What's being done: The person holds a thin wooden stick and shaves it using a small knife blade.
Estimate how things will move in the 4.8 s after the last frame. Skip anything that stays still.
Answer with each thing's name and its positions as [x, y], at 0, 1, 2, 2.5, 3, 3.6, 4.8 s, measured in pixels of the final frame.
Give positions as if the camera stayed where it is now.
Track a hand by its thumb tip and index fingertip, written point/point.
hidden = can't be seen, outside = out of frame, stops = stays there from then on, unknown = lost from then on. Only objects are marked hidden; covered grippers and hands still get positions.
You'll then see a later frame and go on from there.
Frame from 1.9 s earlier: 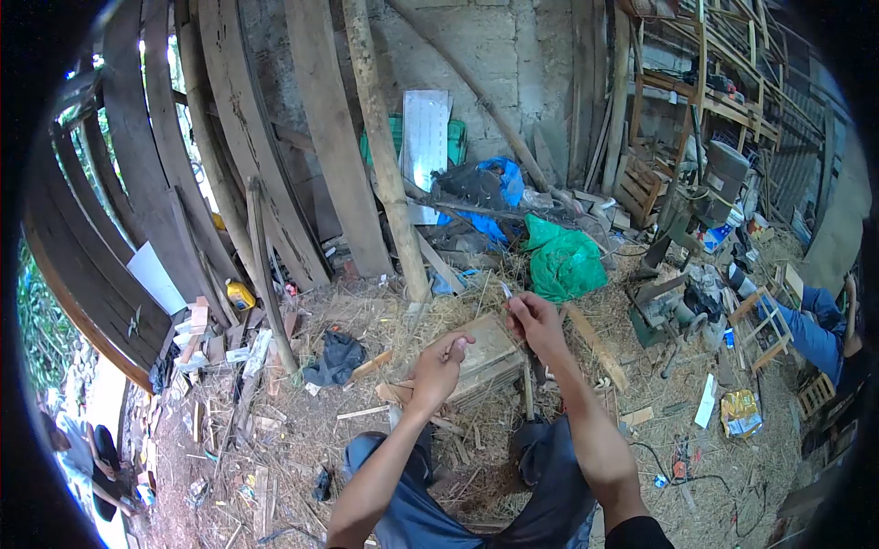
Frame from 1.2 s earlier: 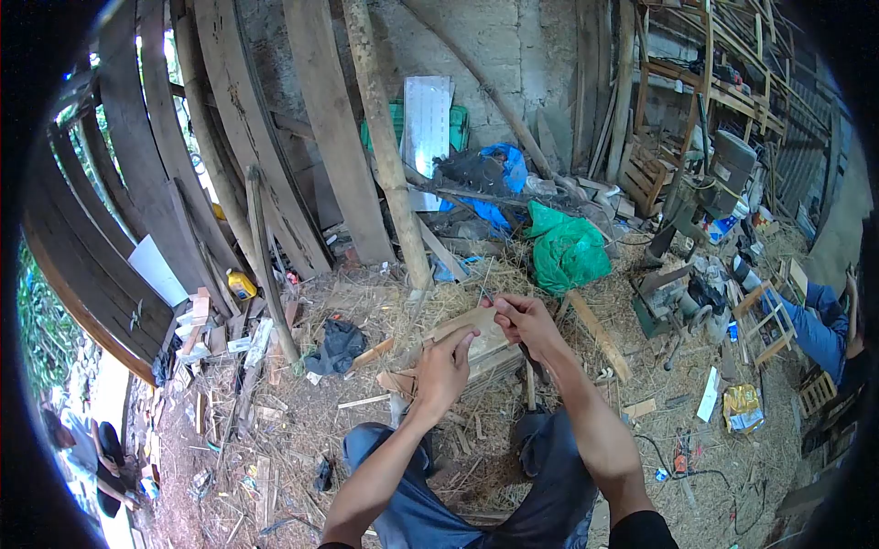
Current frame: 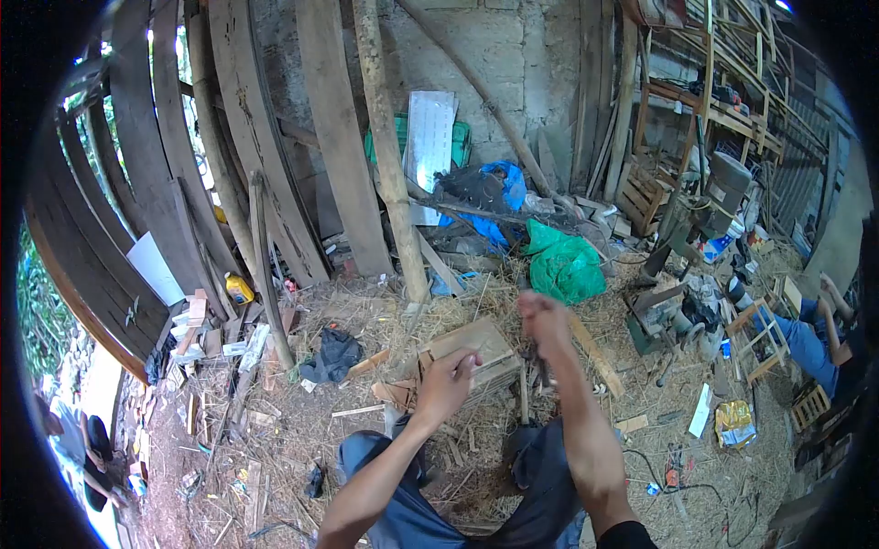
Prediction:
small knife with dark handle: [536, 339] [517, 348] [527, 342] [526, 344] [498, 358] [494, 374] [529, 333]
thin wooden stick: [500, 340] [489, 334] [484, 337] [486, 342] [480, 333] [473, 352] [474, 330]
left hand: [469, 360]/[474, 361] [466, 351]/[468, 354] [456, 355]/[459, 354] [452, 361]/[454, 362] [464, 334]/[467, 344] [448, 359]/[452, 369] [448, 350]/[445, 353]
right hand: [527, 293]/[521, 301] [501, 312]/[489, 310] [521, 297]/[512, 303] [510, 305]/[502, 315] [477, 327]/[476, 336] [476, 334]/[470, 337] [509, 298]/[502, 307]

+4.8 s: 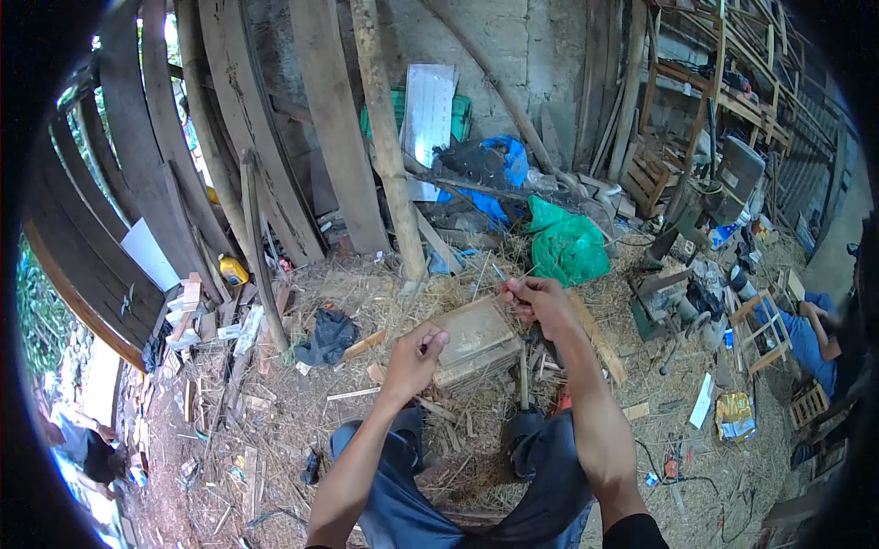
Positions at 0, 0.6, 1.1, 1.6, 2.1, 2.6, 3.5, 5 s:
small knife with dark handle: [533, 320] [486, 344] [536, 314] [508, 345] [519, 366] [552, 324] [494, 345] [497, 332]
thin wooden stick: [472, 316] [467, 314] [468, 303] [466, 324] [472, 334] [405, 312] [395, 253] [472, 316]
left hand: [444, 337]/[441, 340] [441, 328]/[438, 328] [434, 332]/[432, 329] [441, 351]/[438, 348] [440, 361]/[437, 359] [398, 344]/[399, 344] [435, 302]/[435, 299] [458, 324]/[459, 319]
right hand: [512, 281]/[504, 291] [467, 308]/[458, 310] [527, 268]/[518, 276] [489, 306]/[481, 312] [489, 318]/[479, 324] [530, 286]/[526, 290] [457, 334]/[460, 330] [490, 295]/[476, 290]

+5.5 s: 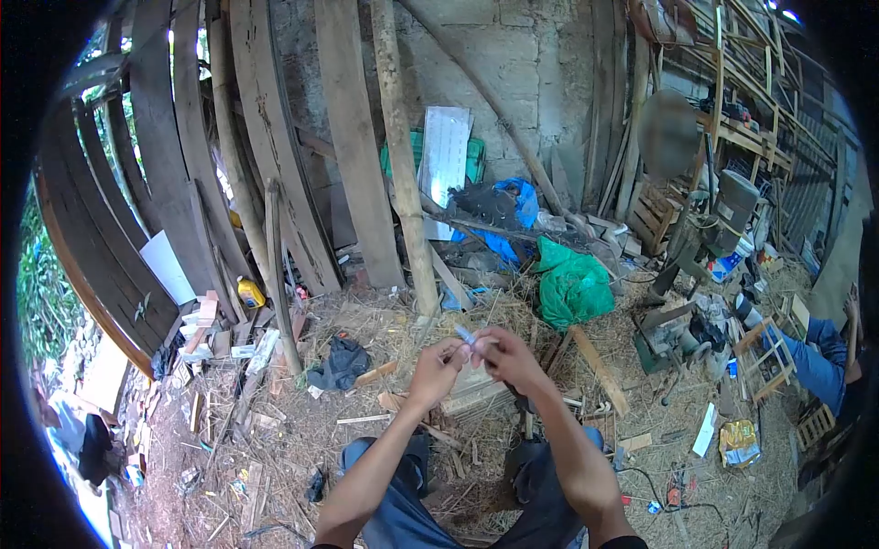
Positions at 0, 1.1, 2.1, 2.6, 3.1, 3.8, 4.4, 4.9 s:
small knife with dark handle: [497, 366] [526, 352] [497, 363] [512, 352] [540, 336] [510, 349] [544, 344] [529, 347]
thin wooden stick: [483, 346] [483, 344] [482, 344] [479, 339] [482, 339] [483, 331] [477, 329] [470, 333]
left hand: [467, 350]/[469, 349] [462, 358]/[461, 355] [464, 353]/[467, 355] [459, 355]/[464, 360] [457, 358]/[459, 364] [456, 355]/[455, 351] [448, 353]/[448, 351] [444, 355]/[446, 350]
right hand: [488, 336]/[482, 331] [511, 324]/[510, 329] [483, 339]/[479, 347] [495, 326]/[491, 332] [527, 307]/[521, 312] [491, 328]/[485, 329] [539, 307]/[532, 310] [526, 309]/[520, 317]

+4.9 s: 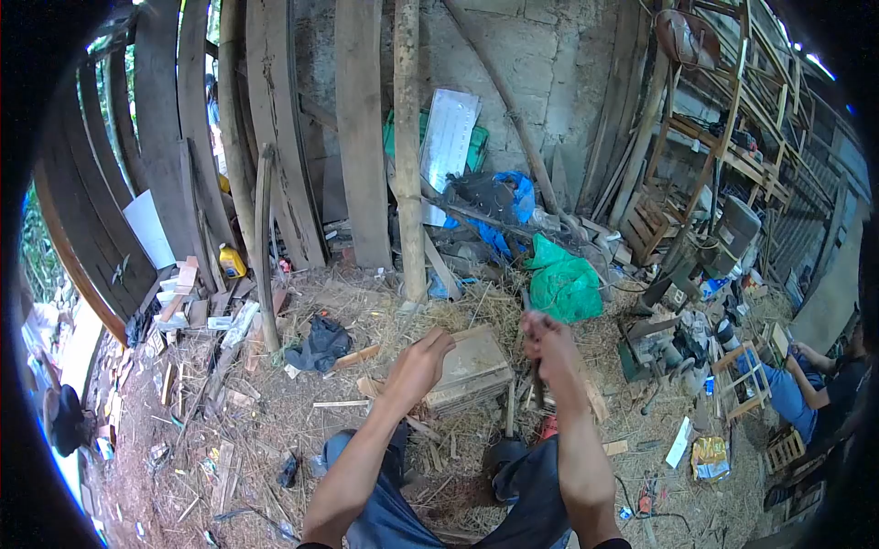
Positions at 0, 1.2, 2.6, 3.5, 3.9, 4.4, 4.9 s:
small knife with dark handle: [534, 349] [494, 356] [488, 340] [522, 355] [538, 367] [499, 393] [555, 372]
thin wooden stick: [478, 329] [470, 265] [476, 325] [490, 341] [476, 353] [488, 369] [495, 382]
left hand: [448, 351]/[451, 345] [470, 328]/[476, 331] [457, 329]/[457, 323] [454, 369]/[460, 360] [429, 382]/[431, 375] [463, 390]/[464, 384] [458, 411]/[463, 404]
right hand: [535, 310]/[527, 317] [481, 315]/[480, 312] [479, 314]/[472, 311] [508, 328]/[503, 338] [532, 327]/[524, 325] [484, 362]/[475, 371] [542, 334]/[534, 343]

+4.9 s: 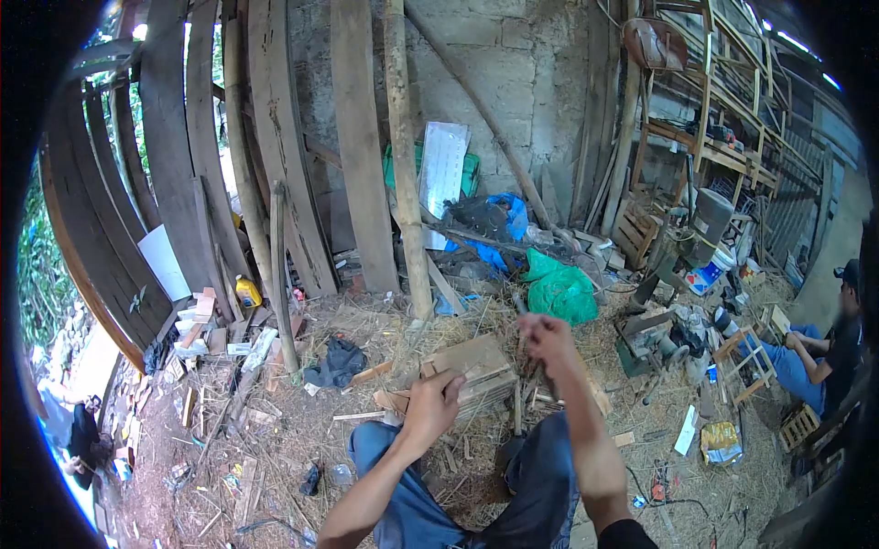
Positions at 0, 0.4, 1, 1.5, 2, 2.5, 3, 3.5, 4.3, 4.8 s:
small knife with dark handle: [540, 351] [502, 371] [519, 367] [498, 367] [523, 360] [532, 359] [513, 369] [527, 362] [546, 348] [510, 359]
thin wooden stick: [488, 357] [491, 352] [492, 355] [485, 355] [482, 347] [495, 355] [497, 356] [496, 345] [478, 339] [491, 348]
left hand: [460, 382]/[464, 377] [471, 366]/[474, 361] [471, 369]/[475, 366] [462, 368]/[468, 369] [451, 359]/[459, 363] [474, 372]/[477, 371] [474, 365]/[478, 368] [471, 360]/[473, 355] [446, 359]/[448, 354] [467, 361]/[469, 356]
right hand: [525, 320]/[520, 329] [490, 349]/[482, 349] [500, 333]/[491, 339] [478, 344]/[471, 351] [509, 321]/[500, 319] [513, 322]/[504, 327] [491, 343]/[484, 351] [514, 321]/[504, 326] [539, 305]/[529, 308] [498, 333]/[487, 334]

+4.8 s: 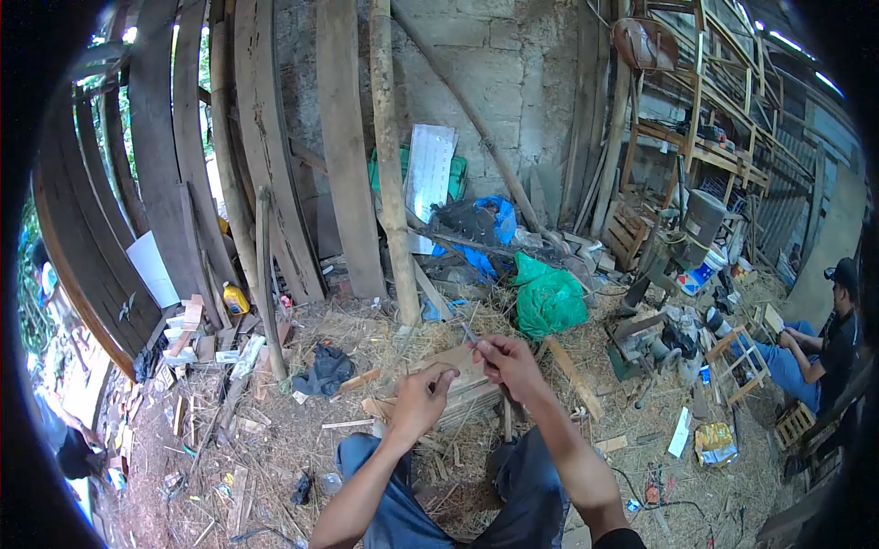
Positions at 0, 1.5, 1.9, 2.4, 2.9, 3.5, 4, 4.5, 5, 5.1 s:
small knife with dark handle: [494, 372] [495, 378] [507, 363] [495, 380] [552, 346] [522, 361] [501, 364] [485, 385] [526, 357] [528, 353]
thin wooden stick: [475, 361] [485, 354] [476, 360] [464, 350] [465, 371] [489, 353] [469, 356] [465, 358] [462, 368] [457, 367]
left hand: [450, 375]/[452, 369] [458, 372]/[462, 367] [448, 387]/[451, 380] [439, 367]/[440, 363] [433, 387]/[434, 384] [465, 365]/[467, 364] [442, 376]/[445, 384] [441, 368]/[444, 365] [434, 388]/[439, 389] [428, 387]/[432, 386]
right hand: [482, 345]/[471, 347] [479, 354]/[473, 362] [491, 339]/[484, 345] [474, 345]/[464, 344] [552, 309]/[543, 310] [519, 322]/[509, 326] [482, 333]/[473, 338] [462, 353]/[455, 352] [512, 320]/[504, 321] [522, 314]/[511, 312]

